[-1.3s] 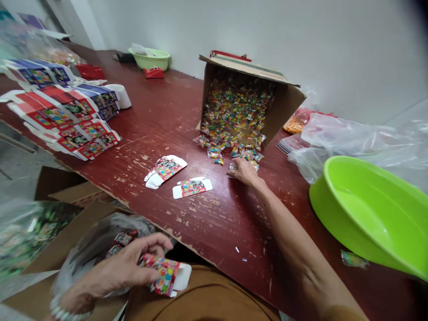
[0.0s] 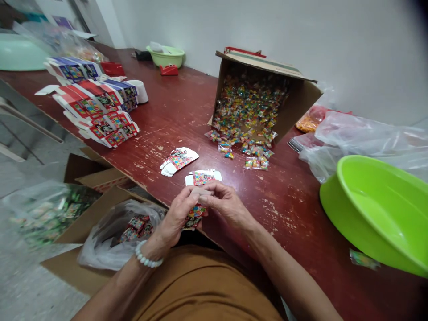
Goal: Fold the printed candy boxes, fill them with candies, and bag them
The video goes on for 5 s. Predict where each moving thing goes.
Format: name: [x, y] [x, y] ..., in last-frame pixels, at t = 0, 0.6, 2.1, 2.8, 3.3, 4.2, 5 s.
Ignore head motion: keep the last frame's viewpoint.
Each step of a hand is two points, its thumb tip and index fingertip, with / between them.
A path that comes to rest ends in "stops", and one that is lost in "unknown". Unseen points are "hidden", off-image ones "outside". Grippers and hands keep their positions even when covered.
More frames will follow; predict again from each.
left hand: [201, 194]/[206, 192] [190, 183]/[211, 185] [195, 191]/[200, 186] [192, 187]/[202, 184] [192, 187]/[204, 185] [195, 194]/[205, 187] [199, 186]/[197, 176]
right hand: [199, 198]/[198, 192] [195, 199]/[199, 203] [202, 198]/[199, 193] [208, 188]/[206, 186] [199, 200]/[192, 202] [192, 215]/[189, 205] [209, 188]/[214, 177]

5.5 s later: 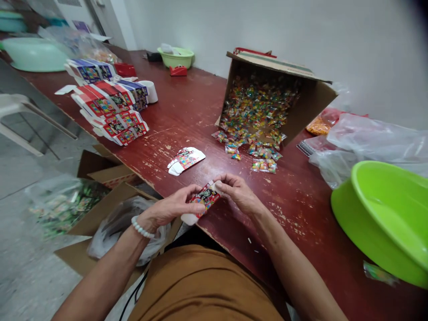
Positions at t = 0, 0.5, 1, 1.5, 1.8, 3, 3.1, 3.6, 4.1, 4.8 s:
red printed candy box: [203, 201] [205, 217] [207, 206] [210, 201] [210, 210] [204, 211] [204, 211] [201, 211] [201, 209] [206, 208]
left hand: [208, 205]/[209, 200] [208, 235]/[226, 221] [223, 210]/[220, 209] [212, 201]/[201, 183] [209, 200]/[208, 194] [204, 188]/[215, 205] [205, 188]/[214, 206] [205, 189]/[214, 189] [204, 186]/[213, 184] [208, 191]/[211, 185]
right hand: [215, 184]/[214, 184] [215, 203]/[209, 182] [212, 197]/[210, 199] [217, 191]/[217, 187] [216, 193]/[221, 191] [210, 193]/[205, 196] [209, 192]/[205, 195] [207, 194]/[202, 198] [207, 191]/[206, 199] [221, 184]/[215, 178]

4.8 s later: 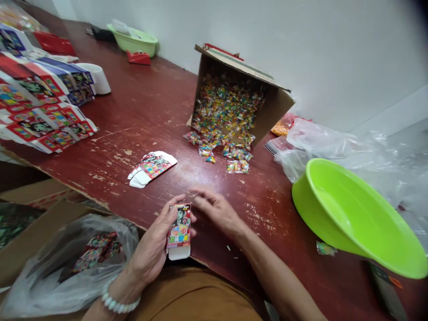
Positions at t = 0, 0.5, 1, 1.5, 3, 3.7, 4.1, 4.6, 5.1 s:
red printed candy box: [180, 228] [146, 292] [175, 236] [173, 239] [143, 242] hidden hidden hidden hidden
red printed candy box: [154, 167] [154, 167] [154, 167] [154, 167] [154, 167] [152, 167] [156, 228] [164, 235] [172, 214]
small clear candy packet: hidden [237, 169] [195, 218] hidden hidden hidden hidden hidden hidden
left hand: [181, 208]/[184, 198] [146, 299]/[160, 271] [190, 237]/[186, 228] [173, 210]/[189, 210] [146, 219]/[158, 203] [77, 214]/[65, 201] [154, 223]/[178, 222] [171, 239]/[182, 234] [189, 225]/[187, 219]
right hand: [196, 196]/[188, 189] [237, 167]/[235, 166] [199, 213]/[196, 210] [192, 212]/[192, 201] [166, 227]/[165, 213] [168, 162]/[173, 162] [171, 194]/[174, 191] [180, 198]/[178, 193] [175, 206]/[177, 208]

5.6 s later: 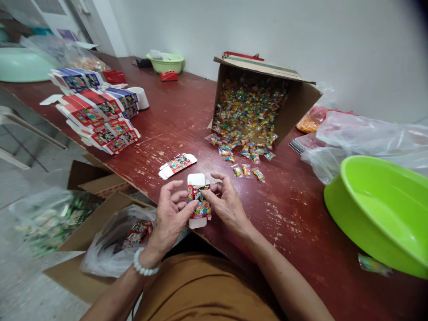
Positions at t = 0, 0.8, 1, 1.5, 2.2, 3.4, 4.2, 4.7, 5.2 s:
red printed candy box: [199, 202] [198, 211] [194, 216] [194, 213] [192, 212] [196, 216] [199, 219] [198, 218] [187, 198]
left hand: [201, 202]/[183, 184] [200, 199]/[199, 190] [195, 193]/[208, 196] [194, 192]/[203, 188] [188, 191]/[200, 189] [195, 194]/[207, 188] [202, 199]/[211, 194] [199, 191]/[210, 191] [193, 197]/[185, 185]
right hand: [203, 192]/[209, 177] [202, 197]/[207, 196] [200, 199]/[201, 200] [199, 201]/[200, 193] [199, 201]/[201, 197] [200, 198]/[205, 202] [206, 204]/[204, 206] [206, 207]/[196, 203] [257, 172]/[259, 174]

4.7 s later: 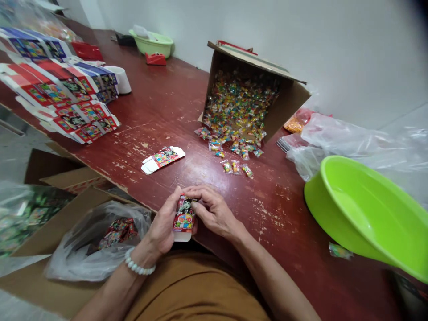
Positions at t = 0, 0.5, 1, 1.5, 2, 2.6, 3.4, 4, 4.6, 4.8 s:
red printed candy box: [185, 217] [173, 196] [184, 208] [182, 212] [183, 208] [183, 215] [162, 209] hidden hidden hidden
small clear candy packet: [247, 170] [247, 169] [198, 193] [188, 200] hidden hidden hidden hidden hidden hidden
left hand: [186, 187]/[198, 187] [180, 194]/[172, 181] [190, 208]/[181, 201] [198, 216]/[201, 202] [186, 184]/[195, 194] [180, 181]/[203, 184] [161, 189]/[174, 182] [160, 165]/[151, 154] [162, 167]/[154, 162] [165, 168]/[155, 158]
right hand: [194, 204]/[183, 200] [246, 168]/[248, 170] [203, 191]/[201, 192] [194, 200]/[194, 183] [202, 187]/[204, 172] [190, 198]/[189, 202] [182, 215]/[187, 188] [200, 196]/[202, 191] [200, 195]/[200, 192] [200, 187]/[202, 182]

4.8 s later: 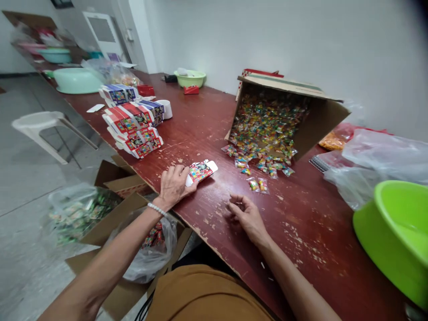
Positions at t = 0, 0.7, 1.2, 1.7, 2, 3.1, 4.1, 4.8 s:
red printed candy box: [200, 172] [221, 226] [220, 219] [226, 213] [225, 220] [221, 223] [209, 201] [221, 227]
small clear candy packet: [263, 185] [263, 185] [263, 185] [263, 185] [263, 185] [263, 185] [264, 184] [231, 215]
left hand: [197, 181]/[189, 171] [222, 231]/[232, 237] [233, 222]/[231, 222] [225, 214]/[210, 194] [224, 212]/[219, 201] [218, 199]/[229, 220] [216, 202]/[208, 189] [223, 234]/[223, 213]
right hand: [228, 202]/[230, 198] [223, 217]/[220, 192] [225, 208]/[222, 214] [230, 204]/[236, 191] [230, 204]/[228, 203] [224, 205]/[223, 208] [262, 183]/[265, 183] [227, 208]/[226, 206]

